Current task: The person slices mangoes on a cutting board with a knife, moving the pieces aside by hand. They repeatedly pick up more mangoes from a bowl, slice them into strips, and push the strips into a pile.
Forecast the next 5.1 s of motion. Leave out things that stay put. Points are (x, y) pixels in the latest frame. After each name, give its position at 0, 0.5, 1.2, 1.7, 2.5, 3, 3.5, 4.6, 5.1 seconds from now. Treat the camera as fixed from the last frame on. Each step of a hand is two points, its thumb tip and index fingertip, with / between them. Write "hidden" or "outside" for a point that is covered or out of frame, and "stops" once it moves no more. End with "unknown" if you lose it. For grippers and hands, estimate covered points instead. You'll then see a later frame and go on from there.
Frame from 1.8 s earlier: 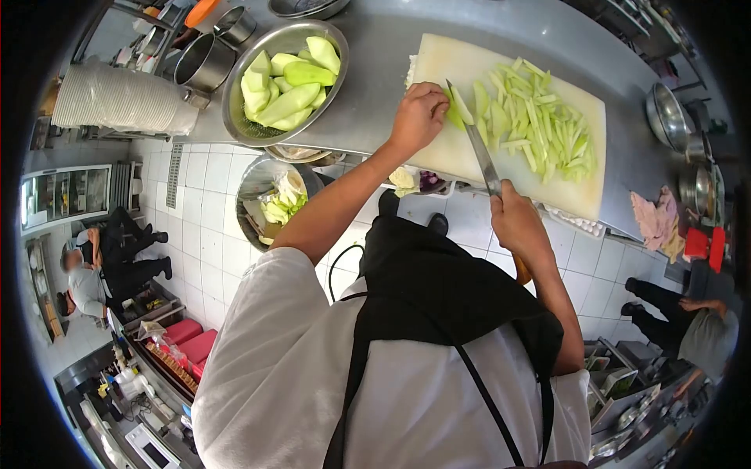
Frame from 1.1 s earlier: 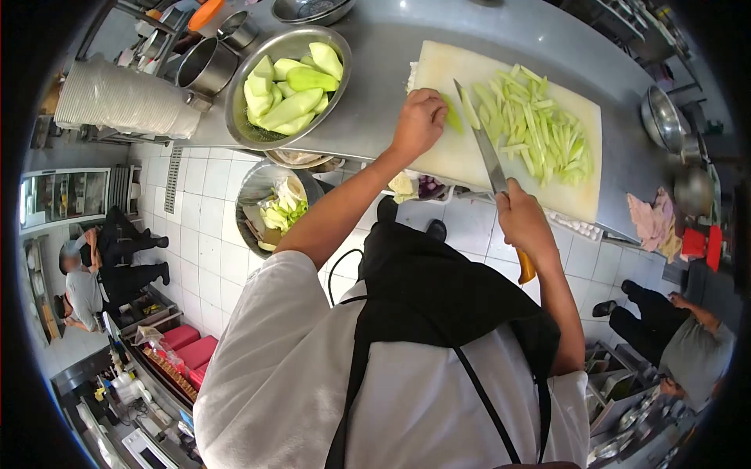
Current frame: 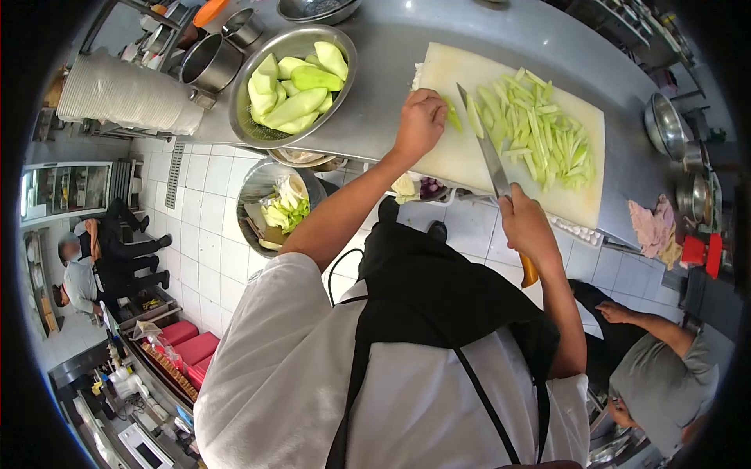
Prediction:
long knife with orange handle: (500, 179) (489, 186) (492, 183) (488, 182) (518, 183) (550, 196) (581, 198) (585, 240) (596, 261)
small bunch of thick mango slices: hidden hidden hidden hidden (493, 119) (503, 125) (472, 104) (465, 96) (456, 86)
left hand: (444, 109)/(444, 104) (443, 113)/(445, 107) (444, 110)/(444, 104) (444, 109)/(445, 103) (492, 127)/(495, 114) (494, 124)/(499, 114) (504, 139)/(510, 131) (496, 150)/(499, 138) (492, 111)/(489, 97)
right hand: (504, 198)/(509, 197) (495, 208)/(502, 202) (499, 205)/(505, 205) (496, 204)/(502, 204) (519, 196)/(521, 206) (549, 208)/(544, 215) (577, 212)/(570, 216) (579, 255)/(571, 259) (589, 276)/(582, 280)

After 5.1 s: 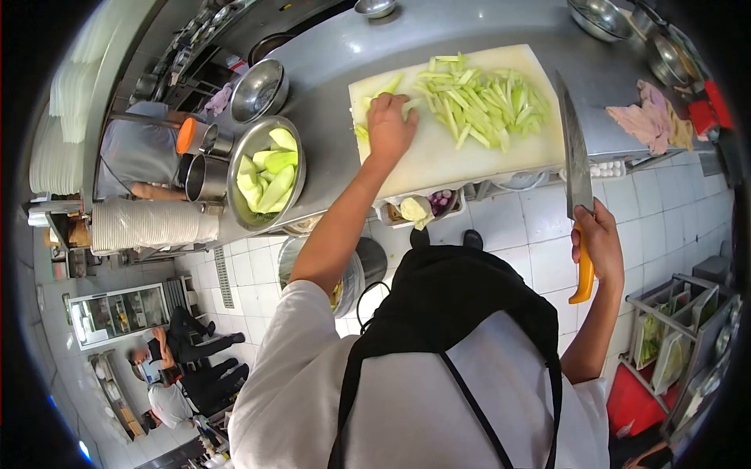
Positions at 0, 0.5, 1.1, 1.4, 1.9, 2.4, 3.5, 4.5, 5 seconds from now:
long knife with orange handle: (578, 188) (552, 190) (482, 201) (477, 198) (470, 191) (492, 159) (532, 170) (491, 191) (480, 197)
pale green mango slice: hidden (425, 112) (426, 139) (422, 136) (428, 144) (455, 144) hidden hidden hidden
left hand: (414, 113)/(406, 103) (435, 116)/(422, 106) (426, 145)/(418, 138) (428, 146)/(422, 141) (421, 137)/(420, 132) (432, 140)/(435, 121) (472, 178)/(477, 168) (418, 136)/(407, 127) (418, 144)/(416, 138)
right hand: (579, 207)/(575, 216) (553, 214)/(552, 224) (493, 221)/(499, 220) (486, 216)/(492, 215) (482, 213)/(485, 210) (503, 182)/(510, 173) (537, 196)/(539, 197) (499, 203)/(505, 198) (493, 215)/(499, 213)

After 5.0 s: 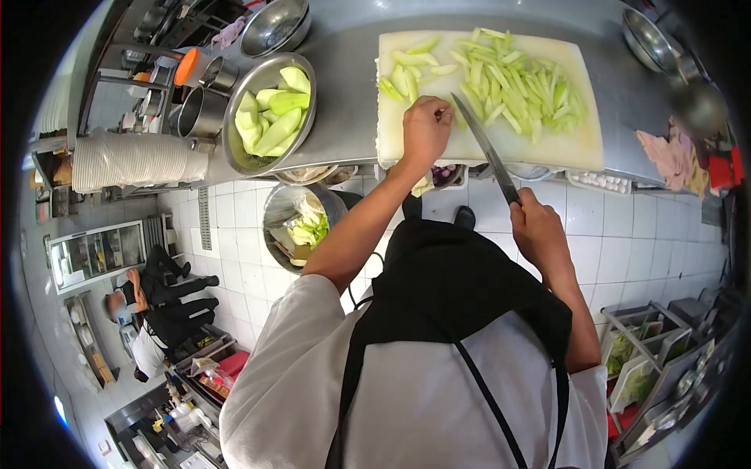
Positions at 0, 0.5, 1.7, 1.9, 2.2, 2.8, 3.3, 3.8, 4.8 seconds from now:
long knife with orange handle: (506, 183) (502, 163) (508, 173) (510, 175) (505, 182) (495, 167) (497, 185) (508, 182) (502, 161)
pale mango sliver: (444, 69) (444, 69) (444, 69) (444, 69) (444, 69) (444, 69) (449, 66) (454, 87) (451, 108)
left hand: (449, 112)/(447, 104) (450, 112)/(450, 108) (448, 110)/(441, 109) (459, 121)/(453, 116) (450, 115)/(448, 110) (456, 112)/(456, 109) (443, 71)/(444, 62) (452, 84)/(449, 77) (445, 108)/(448, 104)
right hand: (516, 205)/(521, 204) (508, 181)/(514, 177) (513, 188)/(518, 183) (515, 190)/(520, 188) (513, 200)/(518, 198) (503, 185)/(507, 179) (507, 207)/(514, 206) (516, 199)/(520, 198) (508, 180)/(514, 174)

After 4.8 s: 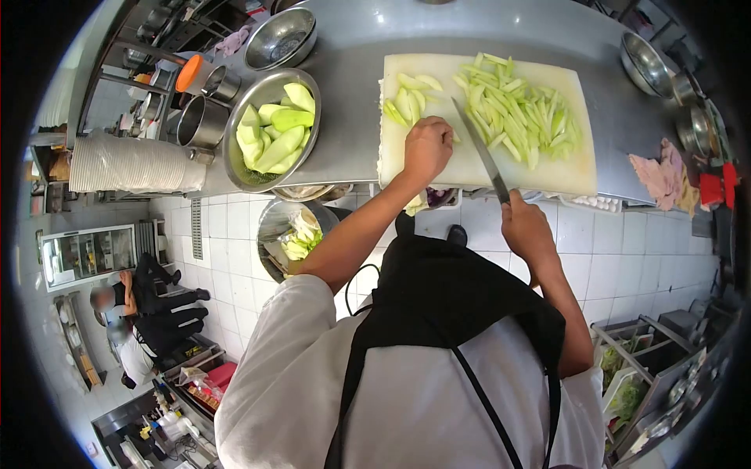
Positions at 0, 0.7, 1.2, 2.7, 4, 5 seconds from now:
long knife with orange handle: (500, 188) (496, 197) (491, 182) (488, 217) (488, 203) (493, 206)
left hand: (447, 135)/(450, 130) (430, 84)/(433, 81) (426, 81)/(425, 75) (422, 99)/(420, 90) (442, 139)/(441, 136) (403, 109)/(392, 90)
right hand: (505, 206)/(511, 200) (502, 215)/(507, 212) (496, 196)/(501, 194) (495, 236)/(501, 232) (495, 226)/(500, 218) (500, 225)/(505, 222)

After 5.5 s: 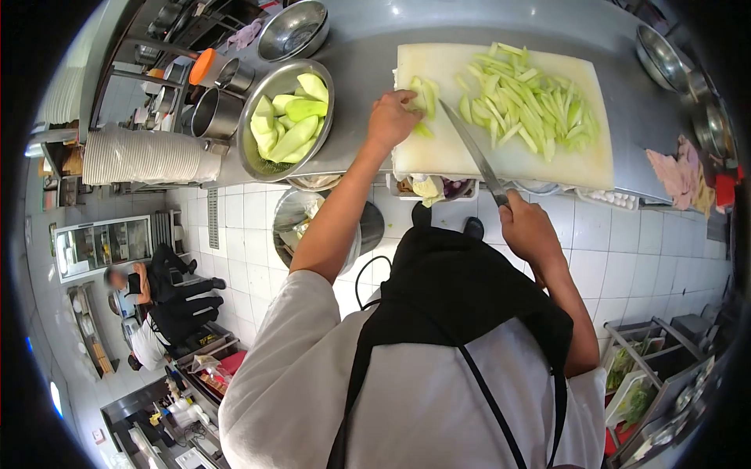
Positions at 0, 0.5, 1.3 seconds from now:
left hand: (420, 113)/(411, 98) (422, 109)/(415, 94) (410, 101)/(408, 89)

